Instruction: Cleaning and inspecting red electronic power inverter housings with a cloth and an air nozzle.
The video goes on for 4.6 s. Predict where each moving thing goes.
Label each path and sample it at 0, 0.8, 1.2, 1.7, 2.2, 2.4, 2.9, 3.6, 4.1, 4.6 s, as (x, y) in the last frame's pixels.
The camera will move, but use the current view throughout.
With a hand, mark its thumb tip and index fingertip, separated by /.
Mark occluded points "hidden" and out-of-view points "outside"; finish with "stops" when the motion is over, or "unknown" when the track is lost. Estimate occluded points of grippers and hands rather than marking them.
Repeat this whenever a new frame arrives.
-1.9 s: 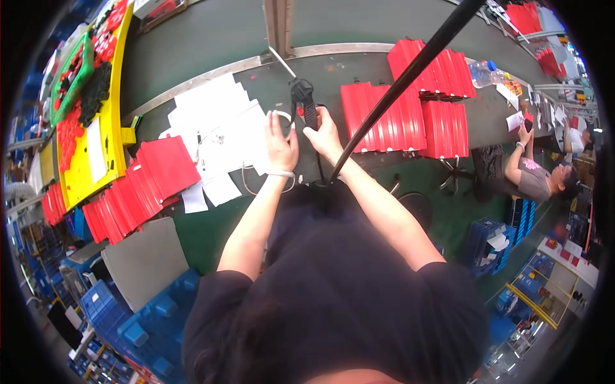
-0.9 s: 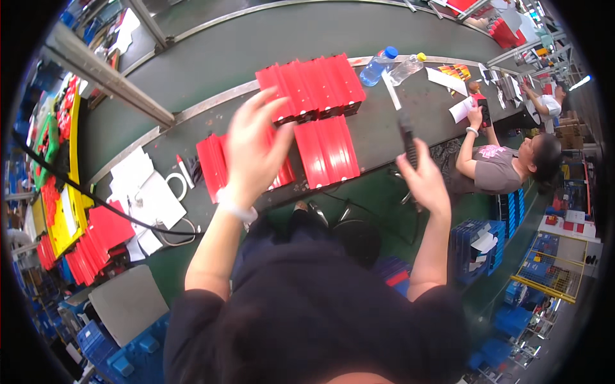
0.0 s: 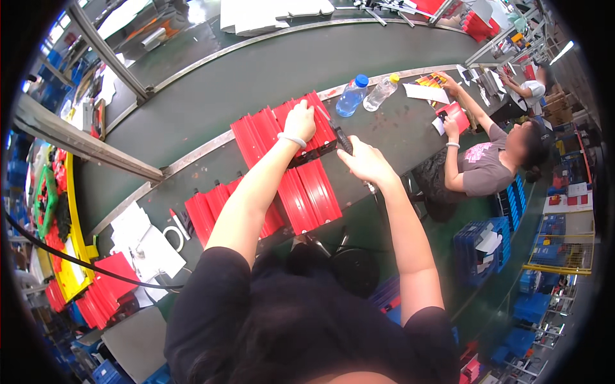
black air nozzle gun: (342, 139) (338, 164) (309, 178) (323, 218) (341, 270) (318, 272) (276, 229) (270, 225) (262, 247) (266, 262)
left hand: (311, 115)/(310, 109) (288, 134)/(289, 124) (257, 136)/(258, 118) (266, 165)/(266, 150) (303, 236)/(306, 217) (287, 239)/(289, 233) (239, 219)/(229, 204) (234, 223)/(216, 205) (214, 219)/(208, 206) (222, 220)/(208, 204)
right hand: (340, 151)/(349, 145) (341, 182)/(350, 168) (318, 198)/(326, 185) (332, 242)/(336, 220) (347, 294)/(356, 274) (328, 295)/(334, 271) (285, 252)/(297, 227) (279, 242)/(290, 225) (277, 268)/(282, 241) (286, 282)/(289, 259)

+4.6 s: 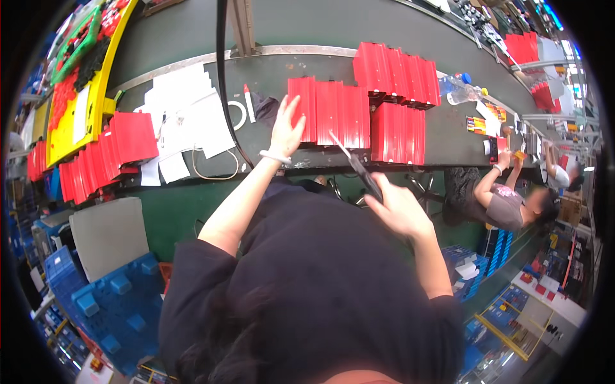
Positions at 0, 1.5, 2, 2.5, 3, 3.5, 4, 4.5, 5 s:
black air nozzle gun: (360, 171) (238, 99) stops
white marker with red tip: (249, 104) (248, 84) (389, 172) (450, 183) (354, 156) (345, 158) (346, 155) (347, 162) (345, 163)
left hand: (303, 119)/(296, 97) (194, 158)/(193, 148) (269, 183)/(266, 166) (323, 183)/(321, 167) (314, 171)/(310, 154) (316, 171)/(311, 156) stops
right hand: (369, 198)/(376, 179) (246, 90)/(255, 74) (369, 163)/(376, 149) (443, 166)/(435, 157) (329, 149)/(333, 138) (322, 147)/(327, 142) stops

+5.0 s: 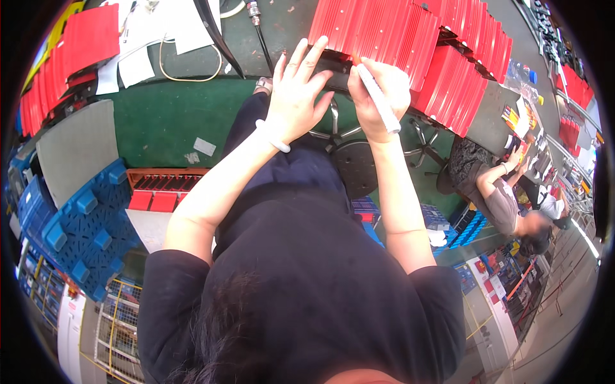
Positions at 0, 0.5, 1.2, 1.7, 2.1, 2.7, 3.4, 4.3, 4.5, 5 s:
white marker with red tip: (377, 96) (370, 89) outside outside outside outside outside hidden hidden hidden
red inverter housing: (465, 100) (465, 100) (465, 100) (465, 100) (465, 100) (465, 100) (452, 90) (486, 109) (491, 102) (495, 113)
red inverter housing: (438, 83) (438, 83) (438, 83) (438, 83) (438, 83) (438, 83) (441, 74) (463, 86) (470, 84) (479, 105)
left hand: (328, 94)/(329, 76) (327, 92)/(328, 75) (312, 134)/(311, 125) (296, 142)/(294, 131) (293, 150)/(294, 130) (323, 125)/(334, 107) (428, 110)/(423, 90) (476, 109)/(468, 106) (483, 112)/(477, 107) outside
right hand: (352, 69)/(363, 62) (348, 71)/(357, 66) outside outside (455, 89)/(457, 84) (448, 150)/(449, 147) (449, 99)/(451, 102) (477, 117)/(477, 113) (486, 112)/(486, 108) (514, 131)/(516, 125)

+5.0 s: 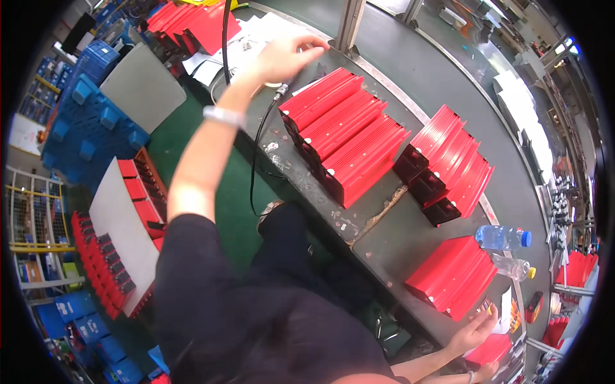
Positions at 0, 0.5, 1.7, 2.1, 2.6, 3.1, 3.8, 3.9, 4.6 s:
dark gray cloth: hidden hidden (338, 96) (367, 252) (382, 281) (476, 292) (415, 371) (409, 356) (371, 284)
red inverter housing: (467, 286) (467, 286) (467, 286) (467, 286) (467, 286) (461, 281) (386, 361) (372, 349) (337, 296)
left hand: (318, 56)/(321, 54) (319, 75)/(318, 71) (334, 50)/(351, 43) (400, 206)/(402, 199) (397, 236)/(399, 235) (376, 258)/(373, 260) (365, 337)/(405, 315) (347, 337)/(379, 319) (316, 292)/(332, 265)
right hand: (486, 311)/(491, 305) (440, 325)/(446, 321) (401, 264)/(412, 252) (397, 236)/(404, 227) (404, 267)/(398, 249) (472, 282)/(474, 288) (405, 368)/(417, 357) (401, 357)/(407, 346) (384, 302)/(386, 292)

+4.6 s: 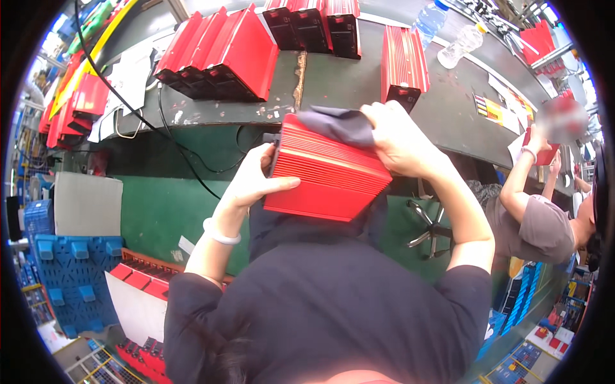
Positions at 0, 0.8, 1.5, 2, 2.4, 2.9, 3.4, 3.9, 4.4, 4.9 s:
dark gray cloth: (338, 126) (365, 76) (385, 94) (341, 133) (349, 138) (273, 182) (302, 179) (355, 152) (354, 185) (344, 134)
red inverter housing: (325, 171) (276, 99) (304, 100) (314, 92) (282, 103) (226, 144) (230, 128) (244, 136) (247, 147) (276, 134)
left hand: (300, 184)/(296, 151) (222, 113)/(252, 100) (253, 93)/(283, 95) (255, 89)/(288, 89) (214, 113)/(252, 99) (173, 170)/(201, 148) (170, 154)/(200, 132) (186, 157)/(218, 134) (190, 165)/(225, 145) (215, 144)/(255, 135)
right hand: (377, 141)/(369, 131) (358, 104)/(355, 87) (380, 115)/(379, 110) (359, 146)/(360, 148) (345, 158)/(354, 158) (267, 194)/(274, 193) (313, 175)/(320, 175) (358, 157)/(365, 161) (366, 193)/(373, 194) (346, 137)/(349, 124)

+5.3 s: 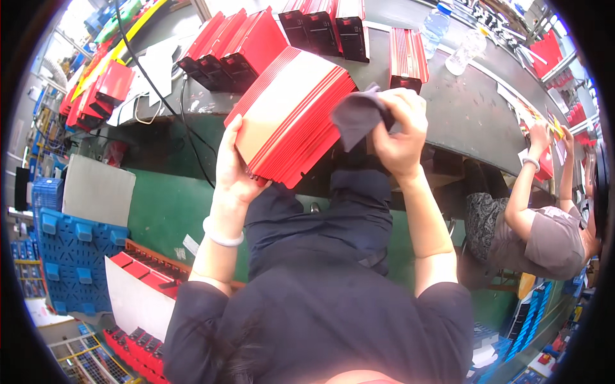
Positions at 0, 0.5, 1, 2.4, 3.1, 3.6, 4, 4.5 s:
dark gray cloth: (359, 116) (350, 124) (325, 137) (403, 105) (351, 130) (387, 101) (331, 134) (324, 204)
red inverter housing: (290, 116) (294, 103) (288, 91) (288, 93) (294, 87) (295, 96) (292, 89) (290, 85)
left hand: (237, 115)/(271, 113) (236, 103)/(267, 98) (231, 97)/(257, 90) (222, 98)/(260, 89) (229, 88)/(258, 81) (231, 92)/(268, 92) (231, 87)/(264, 82) (233, 97)/(262, 88)
right hand: (374, 118)/(370, 100) (373, 122)/(362, 105) (348, 134)/(338, 122) (391, 91)/(379, 93) (353, 122)/(352, 114) (375, 102)/(377, 92) (341, 135)/(337, 117) (329, 202)/(320, 194)

